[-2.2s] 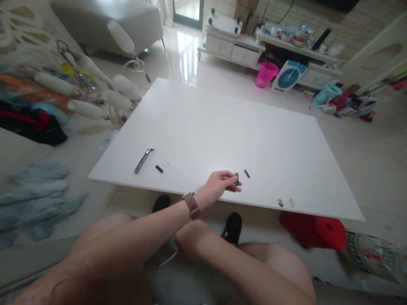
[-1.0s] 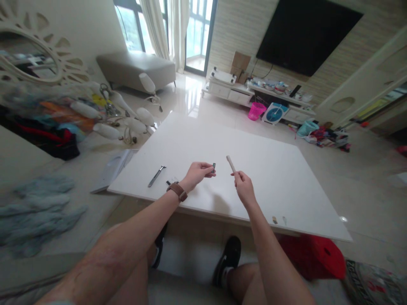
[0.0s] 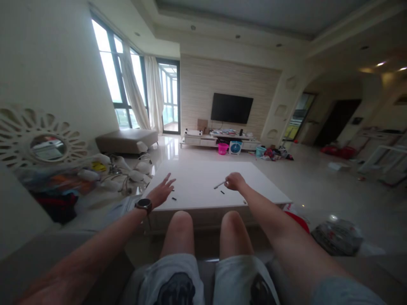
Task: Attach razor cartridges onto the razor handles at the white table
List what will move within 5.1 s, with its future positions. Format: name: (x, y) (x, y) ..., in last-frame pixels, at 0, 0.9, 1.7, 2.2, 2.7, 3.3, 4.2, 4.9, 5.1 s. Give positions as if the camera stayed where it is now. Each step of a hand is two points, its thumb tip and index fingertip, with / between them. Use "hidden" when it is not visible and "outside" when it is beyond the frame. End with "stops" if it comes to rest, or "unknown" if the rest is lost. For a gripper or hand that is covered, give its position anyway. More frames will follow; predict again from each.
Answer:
green and grey razor cartridge: (181, 192) (166, 186) (170, 187) stops
white toothbrush: (220, 185) (199, 186) (188, 188) (204, 188) (189, 182) (176, 183) (178, 185) (181, 180) (177, 188)
left hand: (168, 192)/(175, 193) (164, 188)/(166, 189) (169, 187)/(169, 188) stops
right hand: (225, 175)/(229, 183) (204, 185)/(197, 179) (192, 184)/(190, 183) (205, 186)/(208, 187) (188, 183)/(195, 182) (178, 183)/(181, 189) (181, 184)/(182, 188) (183, 182)/(183, 186) (181, 185)/(181, 188)

